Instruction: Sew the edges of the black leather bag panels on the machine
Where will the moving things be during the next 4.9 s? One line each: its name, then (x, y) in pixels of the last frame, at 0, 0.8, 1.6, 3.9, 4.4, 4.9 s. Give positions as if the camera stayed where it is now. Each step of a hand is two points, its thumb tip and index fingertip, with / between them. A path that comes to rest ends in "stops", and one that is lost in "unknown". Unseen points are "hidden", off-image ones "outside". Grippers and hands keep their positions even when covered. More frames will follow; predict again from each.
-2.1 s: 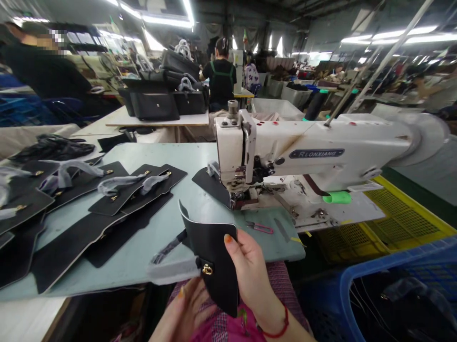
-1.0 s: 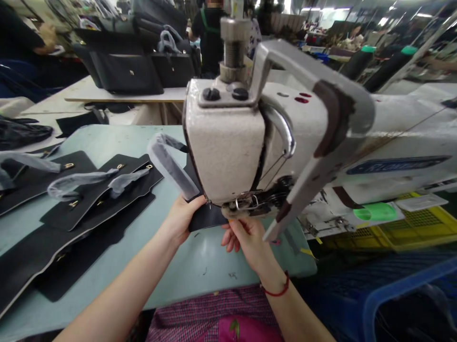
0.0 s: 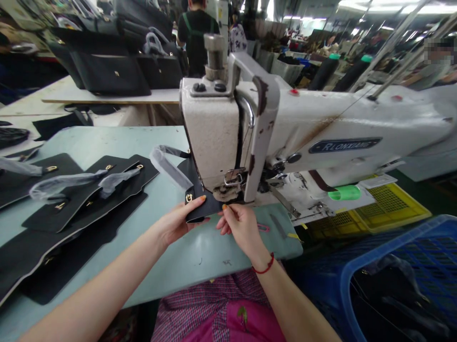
black leather bag panel with wrapped handle: (200, 190) (200, 193) (191, 188) (167, 231) stops
pink thread snips: (263, 226) (263, 226) (263, 226) (233, 233) (219, 216) (246, 228)
right hand: (223, 204)/(219, 218) (220, 207)/(212, 228) (215, 203)/(206, 221) (234, 237)/(233, 232) (223, 225)/(223, 225) (249, 228)/(241, 220)

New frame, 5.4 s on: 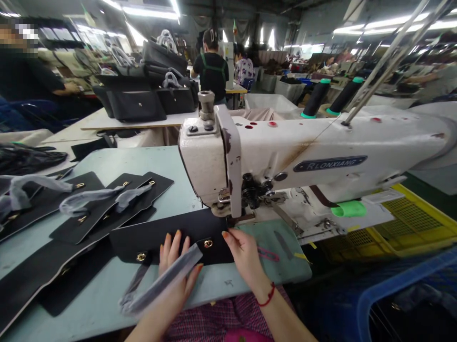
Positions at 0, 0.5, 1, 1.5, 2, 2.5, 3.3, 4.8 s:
black leather bag panel with wrapped handle: (174, 237) (169, 247) (174, 240) (179, 240) (176, 245) (177, 244) (169, 238) (178, 226)
left hand: (196, 265)/(189, 243) (201, 254)/(205, 238) unknown
right hand: (225, 232)/(221, 244) (224, 234)/(231, 250) (223, 223)/(234, 239) (226, 248)/(229, 263) (223, 246)/(222, 259) (224, 246)/(222, 260) (224, 246)/(221, 267) (221, 217)/(218, 236)

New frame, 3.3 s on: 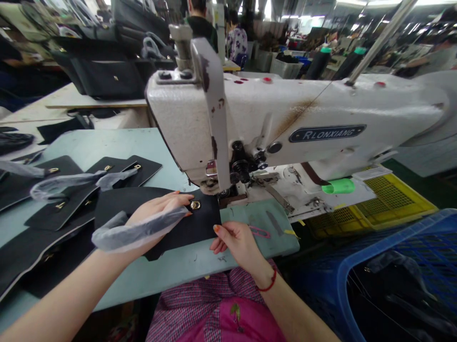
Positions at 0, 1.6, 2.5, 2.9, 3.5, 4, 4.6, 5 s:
black leather bag panel with wrapped handle: (159, 219) (167, 206) (167, 213) (163, 211) (166, 224) (175, 231) (187, 256) (210, 243)
left hand: (186, 212)/(190, 203) (201, 234)/(195, 242) (209, 203)/(203, 221) (208, 198)/(205, 211) (209, 197)/(209, 210) (204, 223)/(210, 224) (209, 200)/(213, 186) (204, 197)/(208, 192)
right hand: (216, 224)/(214, 244) (212, 197)/(210, 216) (213, 208)/(217, 221) (217, 235)/(219, 245) (218, 241)/(218, 248) (227, 213)/(216, 220) (207, 209)/(215, 226) (213, 218)/(222, 229)

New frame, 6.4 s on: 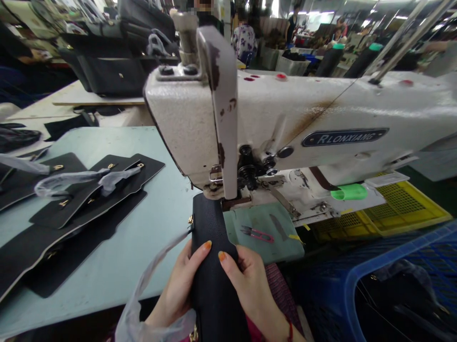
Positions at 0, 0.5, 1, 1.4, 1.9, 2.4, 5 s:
black leather bag panel with wrapped handle: (214, 273) (214, 262) (211, 247) (209, 234) (202, 227) (187, 214) hidden
left hand: (212, 242)/(213, 238) (209, 228)/(211, 227) (210, 212)/(211, 213) (209, 202)/(210, 205) (210, 200)/(210, 198) (206, 188)/(208, 179) unknown
right hand: (222, 252)/(223, 268) (218, 235)/(220, 247) (215, 215)/(214, 226) (213, 209)/(217, 223) (218, 202)/(222, 222) (215, 201)/(210, 219) (214, 225)/(206, 232)

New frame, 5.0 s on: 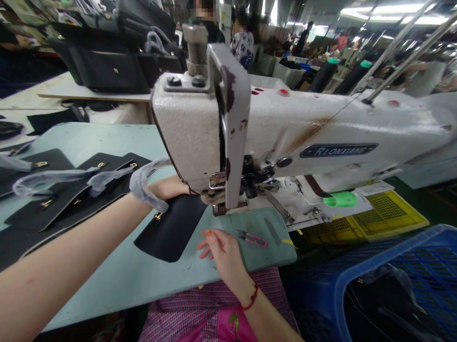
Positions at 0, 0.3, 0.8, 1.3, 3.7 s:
black leather bag panel with wrapped handle: hidden (191, 227) (195, 226) (199, 221) (204, 220)
right hand: (209, 230)/(200, 236) (208, 212)/(211, 230) (209, 211)/(216, 230) (209, 217)/(213, 235) (224, 205)/(232, 216)

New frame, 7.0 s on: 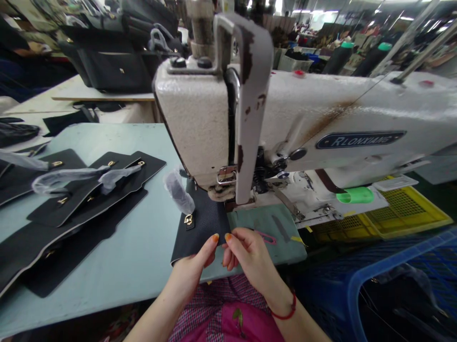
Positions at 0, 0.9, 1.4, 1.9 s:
black leather bag panel with wrapped handle: (201, 214) (191, 202) (186, 194) (171, 216)
right hand: (225, 234)/(225, 250) (219, 239)/(215, 253) (218, 246)/(214, 259) (218, 246)/(218, 261)

